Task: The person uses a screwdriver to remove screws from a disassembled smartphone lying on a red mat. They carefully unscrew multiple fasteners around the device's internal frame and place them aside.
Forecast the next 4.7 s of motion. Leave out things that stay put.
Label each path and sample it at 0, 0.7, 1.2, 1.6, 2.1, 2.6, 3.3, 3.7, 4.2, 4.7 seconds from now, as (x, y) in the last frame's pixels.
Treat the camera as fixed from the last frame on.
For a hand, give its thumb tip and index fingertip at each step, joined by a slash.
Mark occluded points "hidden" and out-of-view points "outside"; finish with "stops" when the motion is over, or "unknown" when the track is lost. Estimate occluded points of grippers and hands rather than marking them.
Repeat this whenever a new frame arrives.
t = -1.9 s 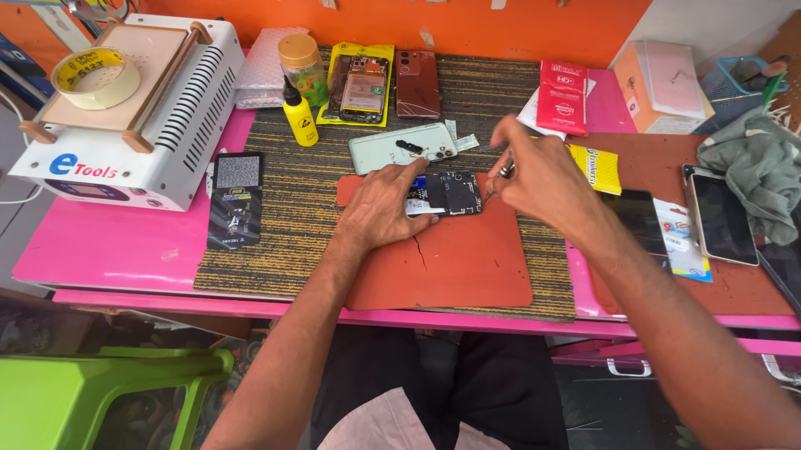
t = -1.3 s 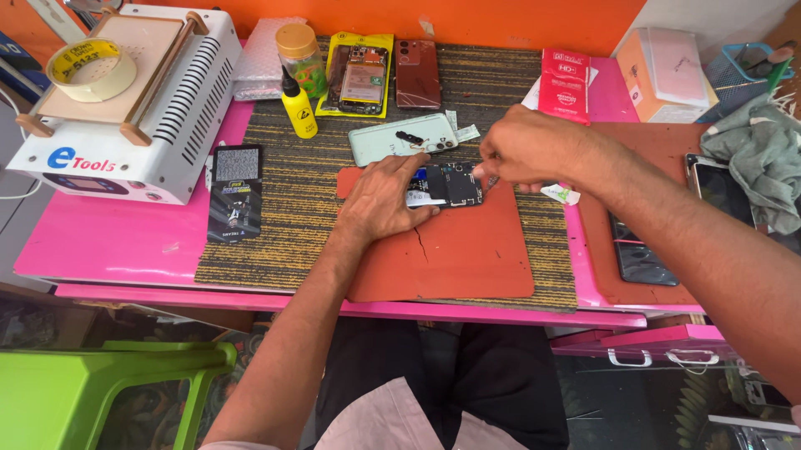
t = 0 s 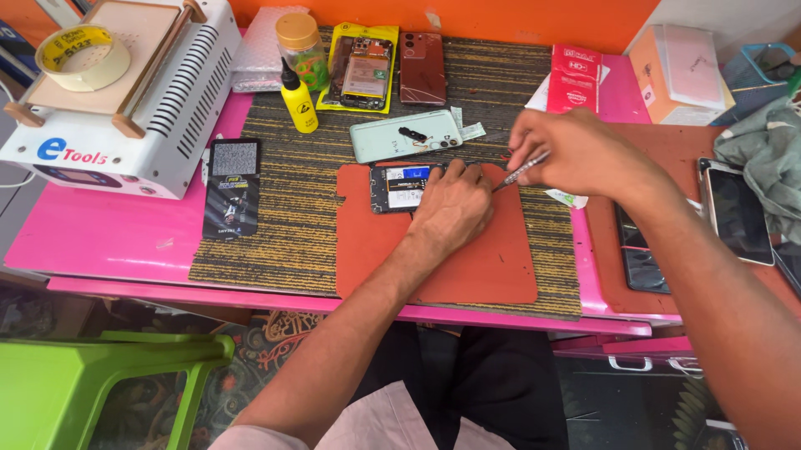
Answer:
silver precision screwdriver: (522, 170) (502, 162) (480, 165) (474, 167) (471, 161) (481, 154) (468, 160) (480, 162) stops
left hand: (482, 203)/(477, 194) (432, 183)/(438, 172) (437, 209)/(452, 198) (437, 208)/(453, 197) (438, 208)/(452, 198) (441, 208)/(450, 198) (443, 210)/(448, 190) (445, 213)/(451, 198) stops
right hand: (524, 179)/(520, 151) (494, 164)/(516, 118) (477, 172)/(479, 129) (472, 173)/(466, 135) (457, 180)/(464, 131) (470, 166)/(508, 121) (447, 177)/(480, 131) (465, 175)/(494, 128) stops

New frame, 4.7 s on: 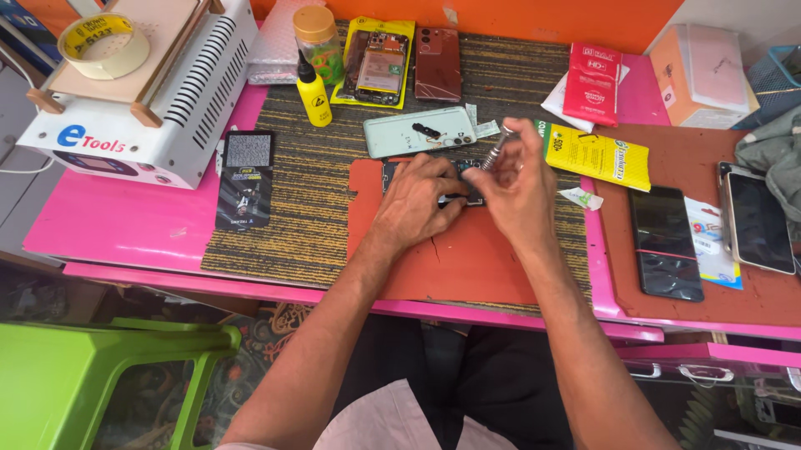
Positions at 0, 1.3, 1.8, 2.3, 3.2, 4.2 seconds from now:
silver precision screwdriver: (493, 155) (556, 166) stops
black motherboard cover plate: (471, 183) (471, 183) (483, 184) (488, 182) (393, 132) (393, 132)
left hand: (460, 207)/(464, 196) (423, 125)/(416, 119) (486, 207)/(483, 149) (498, 191)/(487, 165) (436, 161)/(421, 100) (428, 125)/(451, 127)
right hand: (475, 173)/(514, 124) (546, 172)/(603, 145) (554, 172)/(615, 151) stops

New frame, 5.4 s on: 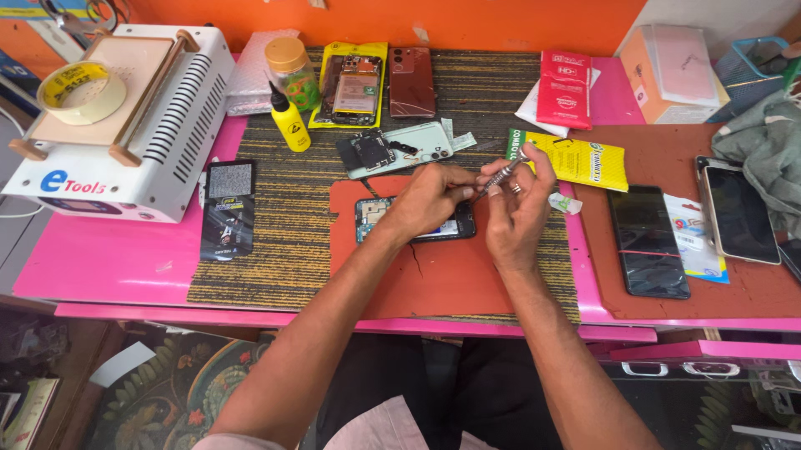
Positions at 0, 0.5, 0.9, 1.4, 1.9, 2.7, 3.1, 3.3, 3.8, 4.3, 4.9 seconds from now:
silver precision screwdriver: (501, 176) (486, 174) (483, 176) (484, 171) (470, 166) (467, 168) (480, 159) (478, 162) (488, 162) (533, 148) (501, 162)
left hand: (469, 194)/(481, 182) (469, 194)/(477, 178) (470, 196)/(478, 177) (465, 195)/(476, 184) (471, 191)/(471, 172) (430, 183)/(447, 168) (430, 186)/(449, 173) (432, 186)/(451, 178) (455, 205)/(460, 198) (466, 202)/(461, 198) (397, 143)/(393, 136)
right hand: (495, 183)/(528, 146) (483, 184)/(506, 144) (485, 184)/(500, 147) (480, 179)/(493, 146) (469, 174)/(472, 150) (459, 183)/(470, 130) (465, 179)/(492, 128) (461, 181)/(490, 126) (475, 178)/(503, 123) (519, 151)/(582, 118) (490, 169)/(531, 131)

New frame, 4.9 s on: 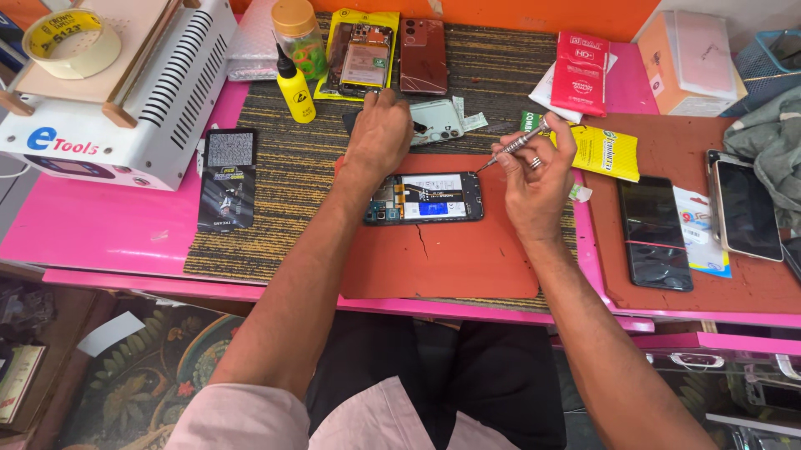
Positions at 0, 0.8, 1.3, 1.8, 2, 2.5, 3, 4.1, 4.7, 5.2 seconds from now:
silver precision screwdriver: (514, 146) (487, 127) (489, 128) (488, 133) (493, 125) (494, 130) (542, 164) (506, 168) (506, 158) (499, 168)
left hand: (405, 122)/(402, 114) (454, 171)/(469, 163) (447, 169)/(467, 164) (450, 167)/(465, 165) (459, 172)/(465, 168) (470, 175)/(468, 168) (473, 169)/(472, 163) (458, 160)/(461, 159) (400, 135)/(412, 118) (456, 191)/(471, 184)
right hand: (502, 153)/(549, 116) (478, 141)/(496, 92) (486, 140)/(502, 85) (486, 143)/(502, 92) (482, 141)/(507, 85) (477, 145)/(510, 98) (528, 167)/(585, 145) (490, 179)/(526, 145) (490, 169)/(520, 127) (499, 172)/(513, 130)

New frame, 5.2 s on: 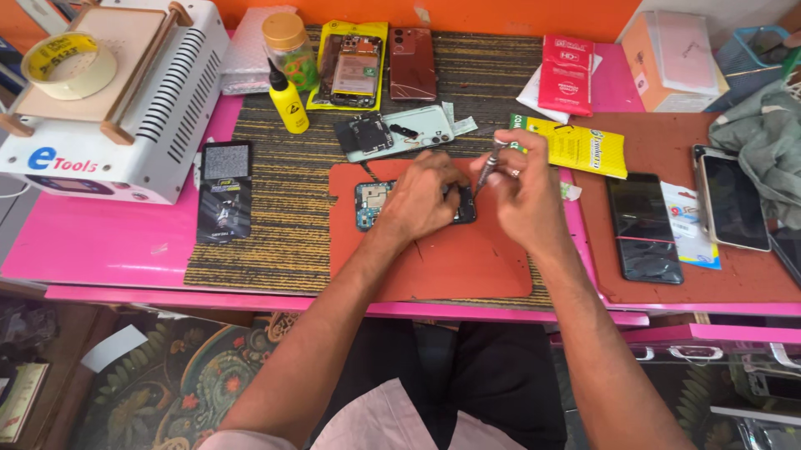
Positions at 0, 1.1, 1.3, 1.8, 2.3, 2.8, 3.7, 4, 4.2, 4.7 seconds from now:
silver precision screwdriver: (488, 167) (491, 162) (500, 157) (501, 163) (513, 177) (485, 179) (494, 170) (487, 169) (488, 169) (492, 176)
left hand: (448, 192)/(463, 185) (464, 207)/(468, 196) (460, 208)/(466, 193) (460, 207)/(467, 193) (469, 195)/(465, 188) (458, 171)/(448, 174) (454, 164)/(439, 173) (450, 167)/(447, 170) (449, 167)/(448, 168) (460, 177)/(448, 176)
right hand: (488, 172)/(500, 130) (485, 167)/(503, 128) (482, 170)/(519, 123) (496, 172)/(529, 130) (502, 185)/(540, 142) (467, 194)/(489, 155) (474, 193)/(510, 140) (472, 195)/(499, 141) (477, 192)/(494, 140) (482, 187)/(503, 136)

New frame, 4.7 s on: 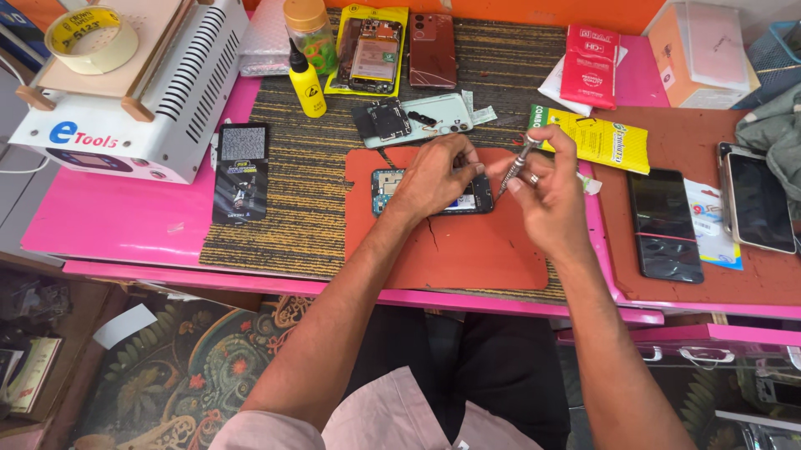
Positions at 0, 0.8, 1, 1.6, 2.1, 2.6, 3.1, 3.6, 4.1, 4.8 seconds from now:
silver precision screwdriver: (514, 167) (563, 168) (554, 172) (557, 168) (555, 170) (531, 154) (486, 131) stops
left hand: (479, 168)/(467, 167) (460, 130)/(456, 132) (434, 110)/(429, 110) (486, 210)/(487, 204) (430, 125)/(423, 119) (493, 177)/(501, 166) (473, 158)/(480, 151) (471, 161)/(477, 152) (471, 162)/(474, 148) (459, 169)/(472, 154)
right hand: (503, 179)/(529, 127) (553, 166)/(612, 143) (547, 169)/(598, 144) (547, 168)/(598, 142) (549, 168)/(600, 142) (521, 153)/(564, 120) (480, 134)/(496, 95) (480, 136)/(495, 98) (475, 143)/(503, 100) (480, 139)/(502, 86)

